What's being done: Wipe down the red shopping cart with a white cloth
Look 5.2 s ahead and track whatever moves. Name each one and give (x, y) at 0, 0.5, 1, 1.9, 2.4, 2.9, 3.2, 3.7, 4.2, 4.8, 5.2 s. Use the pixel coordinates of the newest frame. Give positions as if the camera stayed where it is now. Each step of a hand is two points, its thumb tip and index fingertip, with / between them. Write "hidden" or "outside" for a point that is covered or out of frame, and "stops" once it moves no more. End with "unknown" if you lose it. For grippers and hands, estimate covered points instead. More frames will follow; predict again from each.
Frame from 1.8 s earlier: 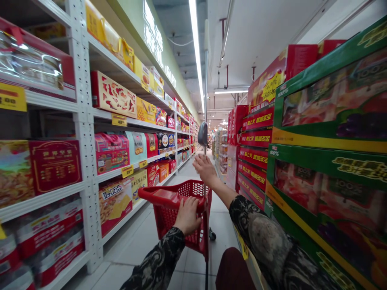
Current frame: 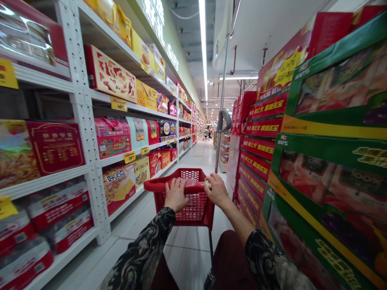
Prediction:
red shopping cart: (185, 197) (188, 196) (189, 197) (185, 195) (185, 196) (187, 196) (189, 196) (190, 198) (194, 197) stops
white cloth: (207, 184) (211, 182) (205, 181) (194, 179) (202, 180) (201, 180) (183, 177) (179, 181) (162, 180) (209, 183) (202, 180)
left hand: (186, 197)/(185, 180) (187, 198)/(188, 181) (186, 197)/(187, 182) (195, 182)/(196, 177) (203, 186)/(205, 180) (201, 185)/(203, 180) (184, 180)/(184, 174) (180, 183)/(178, 176) (162, 182)/(161, 176) (210, 190)/(211, 181) (204, 186)/(204, 178)
right hand: (206, 185)/(205, 180) (213, 182)/(211, 176) (207, 184)/(205, 178) (214, 194)/(209, 181) (216, 196)/(212, 183) (209, 192)/(206, 181) (210, 194)/(206, 183) (214, 194)/(210, 183) (217, 194)/(213, 184) (221, 190)/(218, 179) (222, 192)/(219, 179)

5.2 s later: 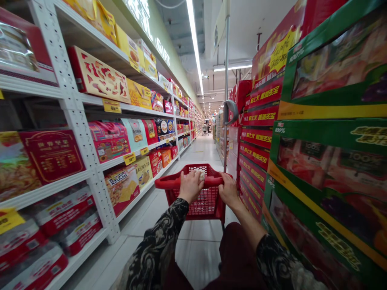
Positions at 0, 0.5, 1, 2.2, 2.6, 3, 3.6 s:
white cloth: (201, 176) (206, 176) (206, 177) (196, 178) (182, 176) (201, 178) (198, 177)
left hand: (203, 181)/(203, 173) (207, 181)/(207, 173) (206, 182)/(206, 174) (196, 182)/(196, 175) (184, 180)/(182, 173) (201, 183)/(201, 175) (199, 183)/(200, 174)
right hand: (222, 185)/(219, 172) (226, 185)/(224, 170) (219, 181)/(217, 172) (208, 182)/(206, 177) (212, 183)/(210, 178) (205, 185)/(202, 177) (207, 187)/(203, 178)

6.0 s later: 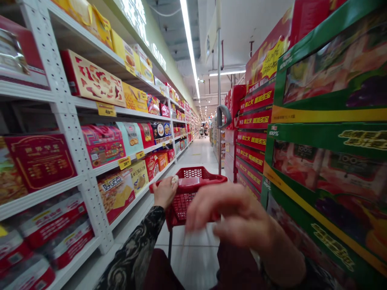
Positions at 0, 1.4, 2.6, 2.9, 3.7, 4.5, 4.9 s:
white cloth: (175, 180) (170, 181) (176, 182) (184, 182) (194, 185) (203, 187) (196, 186)
left hand: (176, 181)/(175, 178) (171, 182)/(168, 177) (178, 185)/(177, 180) (184, 184)/(184, 179) (196, 190)/(195, 183) (205, 190)/(205, 182) (196, 190)/(197, 182)

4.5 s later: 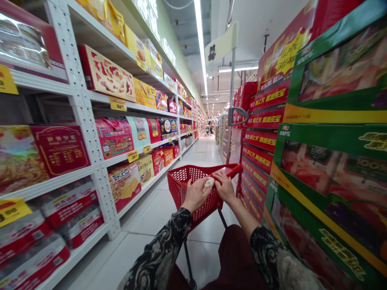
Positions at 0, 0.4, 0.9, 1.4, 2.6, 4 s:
red shopping cart: (198, 192) (196, 192) (193, 193) (190, 193) (179, 193) (181, 193)
left hand: (210, 187)/(210, 179) (201, 186)/(202, 179) (203, 191)/(205, 181) (208, 186)/(210, 180) (210, 187)/(211, 179) (202, 189)/(203, 180)
right hand: (216, 180)/(211, 175) (218, 179)/(213, 175) (213, 186)/(208, 184) (222, 183)/(218, 183) (215, 182)/(209, 179) (217, 183)/(214, 182)

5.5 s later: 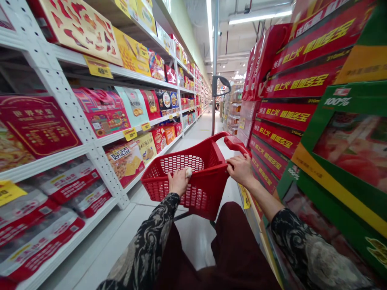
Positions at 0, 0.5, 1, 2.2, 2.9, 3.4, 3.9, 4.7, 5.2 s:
red shopping cart: (192, 177) (192, 171) (194, 169) (194, 168) (193, 164) (191, 166) (192, 165) (192, 167) (193, 168)
white cloth: (188, 172) (186, 170) (180, 169) (174, 168) (194, 165) (196, 165) (204, 162) (217, 161) (187, 171)
left hand: (188, 176)/(190, 169) (183, 175)/(185, 167) (177, 175)/(179, 166) (174, 173)/(175, 166) (192, 170)/(193, 162) (196, 170)/(196, 161) (205, 166)/(204, 155) (184, 178)/(180, 168) (181, 181)/(179, 169)
right hand: (228, 164)/(225, 163) (209, 169)/(206, 167) (188, 173)/(185, 170) unknown

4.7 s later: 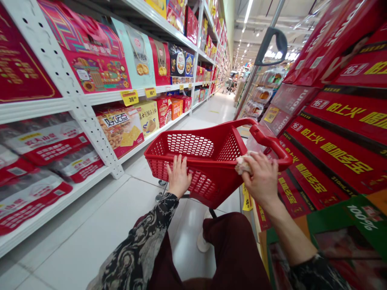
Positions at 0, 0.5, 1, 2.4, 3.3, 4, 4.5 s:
white cloth: (243, 165) (195, 166) (203, 168) (204, 183) (186, 166) (174, 167) (162, 164)
left hand: (188, 173)/(186, 158) (184, 176)/(184, 160) (202, 181)/(198, 164) (196, 200)/(195, 181) (184, 192)/(181, 173) (172, 190)/(168, 171) (163, 190)/(158, 172)
right hand: (245, 169)/(243, 159) (200, 169)/(195, 164) (206, 167)/(201, 161) (207, 194)/(201, 189) (188, 178)/(181, 171) (175, 177)/(170, 171) (165, 176)/(159, 170)

